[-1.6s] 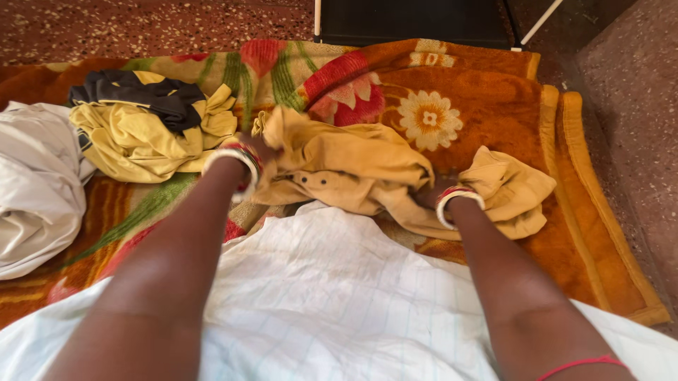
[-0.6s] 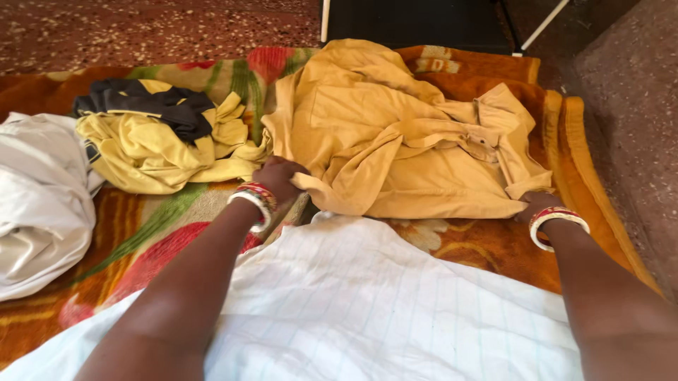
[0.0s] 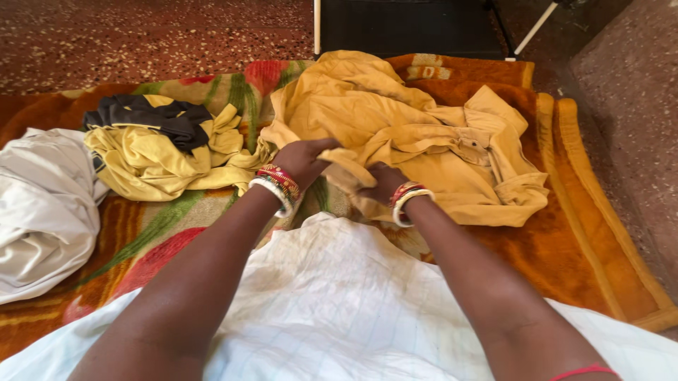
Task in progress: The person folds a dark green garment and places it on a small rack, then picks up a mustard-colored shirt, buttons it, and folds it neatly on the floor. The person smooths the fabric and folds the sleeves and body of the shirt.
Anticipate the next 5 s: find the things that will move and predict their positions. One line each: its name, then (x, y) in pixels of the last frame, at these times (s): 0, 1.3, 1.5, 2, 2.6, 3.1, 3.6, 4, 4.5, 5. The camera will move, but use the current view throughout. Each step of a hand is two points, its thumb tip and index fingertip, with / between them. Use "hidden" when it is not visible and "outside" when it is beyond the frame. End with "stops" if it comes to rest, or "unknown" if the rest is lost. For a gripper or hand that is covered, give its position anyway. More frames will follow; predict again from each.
mustard-colored shirt: (403, 143) (382, 158) (383, 153) (372, 147) (379, 155) (383, 146) (405, 159) (385, 177) (396, 184) (405, 179)
left hand: (329, 164)/(336, 149) (226, 137)/(223, 143) (232, 138)/(216, 134) (324, 164)/(314, 136) (314, 130)/(283, 119) (374, 190)/(369, 172) (383, 234)/(356, 227) (420, 194)/(415, 171) (393, 180)/(395, 146) (351, 133)/(340, 113)
right hand: (361, 196)/(364, 176) (318, 188)/(316, 155) (319, 190)/(316, 156) (406, 184)/(398, 163) (433, 202)/(422, 175) (468, 218)/(464, 193) (619, 185)/(624, 177) (485, 173)/(500, 151) (560, 148)/(593, 151) (474, 134)/(488, 124)

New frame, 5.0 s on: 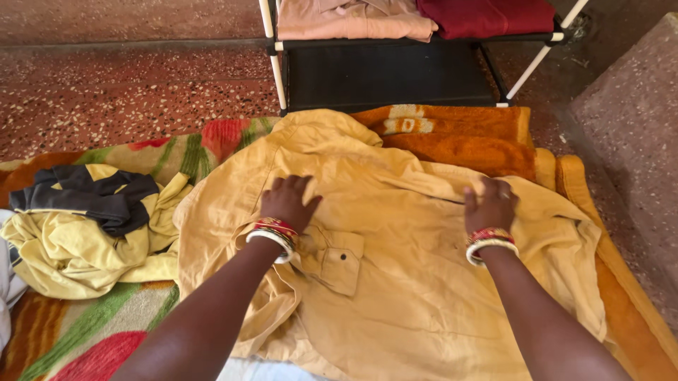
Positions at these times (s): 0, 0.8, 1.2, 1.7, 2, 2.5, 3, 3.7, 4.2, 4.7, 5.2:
mustard-colored shirt: (387, 249) (383, 241) (378, 246) (380, 242) (380, 248) (392, 241) (393, 249) (384, 245) (392, 242) (369, 232) (368, 236)
left hand: (320, 200)/(308, 176) (321, 216)/(309, 176) (346, 205)/(339, 167) (391, 226)/(385, 185) (373, 230)/(367, 190) (234, 177)/(201, 159) (206, 178)/(190, 163) (234, 180)/(195, 154) (348, 278)/(324, 226) (373, 285)/(360, 227) (376, 275)/(364, 229)
right hand: (466, 192)/(482, 179) (452, 179)/(455, 158) (535, 188)/(549, 183) (440, 206)/(457, 182) (420, 208)/(443, 185) (399, 225)/(414, 201) (338, 245)/(351, 218) (358, 171)/(365, 169) (490, 259)/(518, 241) (583, 279)/(618, 290) (459, 234)/(483, 212)

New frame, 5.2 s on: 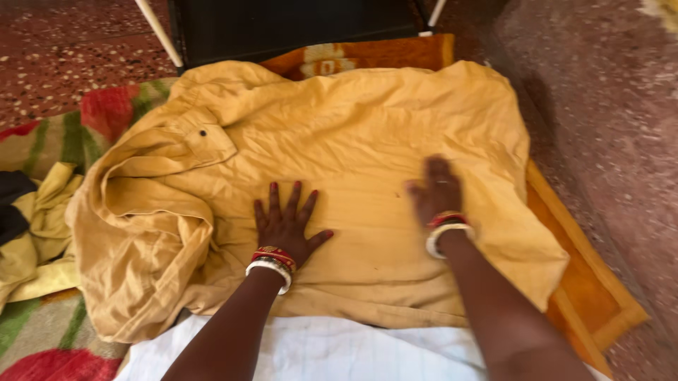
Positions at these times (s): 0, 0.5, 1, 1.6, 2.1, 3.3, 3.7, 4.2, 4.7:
mustard-colored shirt: (323, 196) (347, 192) (332, 200) (318, 191) (334, 196) (333, 193) (338, 193) (344, 167) (353, 185)
left hand: (333, 232)/(316, 190) (337, 204)/(316, 172) (290, 217)/(273, 182) (327, 225)/(307, 179) (376, 289)/(370, 225) (372, 226)/(362, 185) (310, 216)/(301, 180) (280, 185)/(270, 155) (313, 149)/(310, 113)
right hand: (412, 183)/(433, 158) (372, 175)/(393, 148) (442, 201)/(465, 180) (538, 218)/(544, 206) (562, 252)/(587, 239) (434, 194)/(460, 173) (440, 197)/(466, 173) (411, 176)/(439, 152) (371, 165)/(392, 143)

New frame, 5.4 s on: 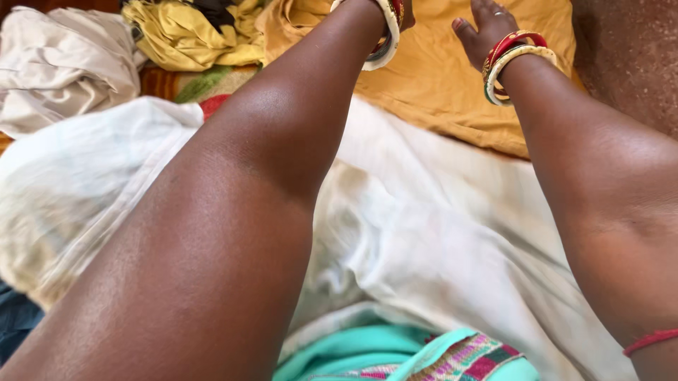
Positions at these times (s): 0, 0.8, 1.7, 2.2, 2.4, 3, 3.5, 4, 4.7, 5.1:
mustard-colored shirt: (434, 58) (432, 57) (434, 62) (427, 54) (425, 51) (426, 63) (416, 87) (420, 80) (419, 79) (418, 74)
left hand: (394, 52)/outside (407, 77)/(398, 40) (387, 116)/(387, 74) (360, 107)/(363, 91) (355, 104)/(350, 93) (415, 49)/(413, 32) (384, 95)/(367, 67) (421, 88)/(409, 62) (365, 94)/(336, 69) (401, 106)/(389, 78)
right hand: (455, 27)/(475, 3) (419, 82)/(432, 67) (479, 121)/(497, 104) (486, 161)/(489, 143) (520, 149)/(519, 141) (521, 113)/(517, 118) (430, 106)/(451, 88) (443, 107)/(466, 91) (503, 119)/(532, 111) (427, 115)/(444, 94)

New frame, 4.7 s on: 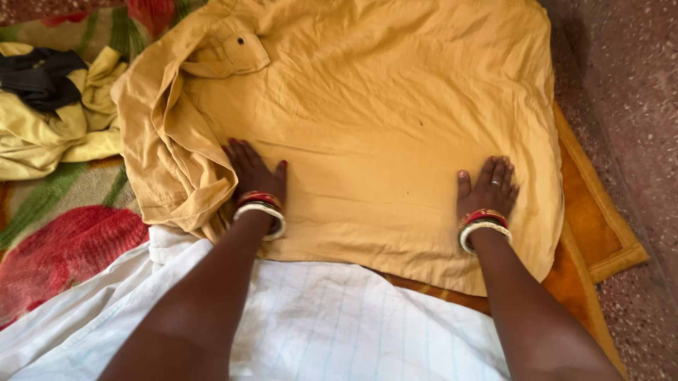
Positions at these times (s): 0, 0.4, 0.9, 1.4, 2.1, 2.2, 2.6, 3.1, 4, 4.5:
mustard-colored shirt: (350, 132) (346, 129) (343, 129) (344, 127) (345, 133) (343, 131) (349, 137) (352, 140) (342, 141) (329, 116)
left hand: (285, 159)/(240, 135) (329, 177)/(310, 140) (341, 151)/(314, 114) (292, 159)/(262, 122) (345, 158)/(326, 123) (326, 159)/(307, 121) (305, 113)/(274, 77) (316, 113)/(297, 81) (335, 178)/(314, 142) (345, 175)/(323, 137)
right hand: (460, 169)/(495, 155) (366, 176)/(383, 147) (401, 153)/(425, 128) (409, 157)/(435, 131) (350, 150)/(367, 119) (379, 141)/(402, 110) (461, 117)/(491, 107) (388, 105)/(408, 77) (459, 181)/(493, 159) (395, 177)/(422, 154)

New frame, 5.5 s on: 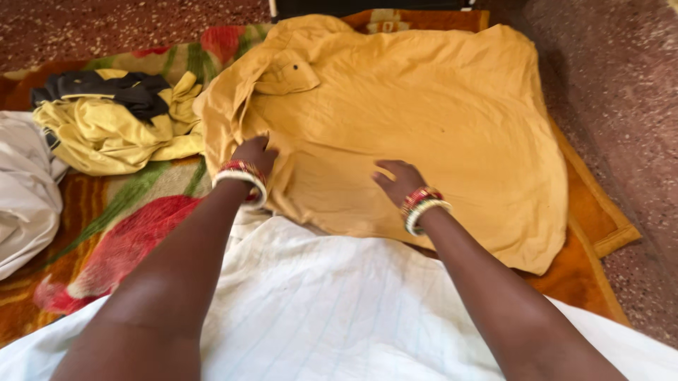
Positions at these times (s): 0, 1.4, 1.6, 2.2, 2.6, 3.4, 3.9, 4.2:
mustard-colored shirt: (387, 143) (398, 128) (392, 125) (385, 127) (392, 120) (384, 118) (383, 119) (388, 116)
left hand: (278, 149)/(268, 137) (258, 172)/(254, 176) (297, 163)/(266, 120) (269, 129)/(276, 143) (280, 103)/(262, 121) (367, 176)/(352, 143) (358, 198)/(357, 154) (348, 177)/(359, 164)
right hand: (375, 176)/(379, 165) (333, 71)/(338, 48) (293, 112)/(288, 76) (397, 200)/(404, 189) (532, 196)/(532, 192) (418, 179)/(428, 159) (539, 213)/(559, 208) (569, 203)/(565, 203)

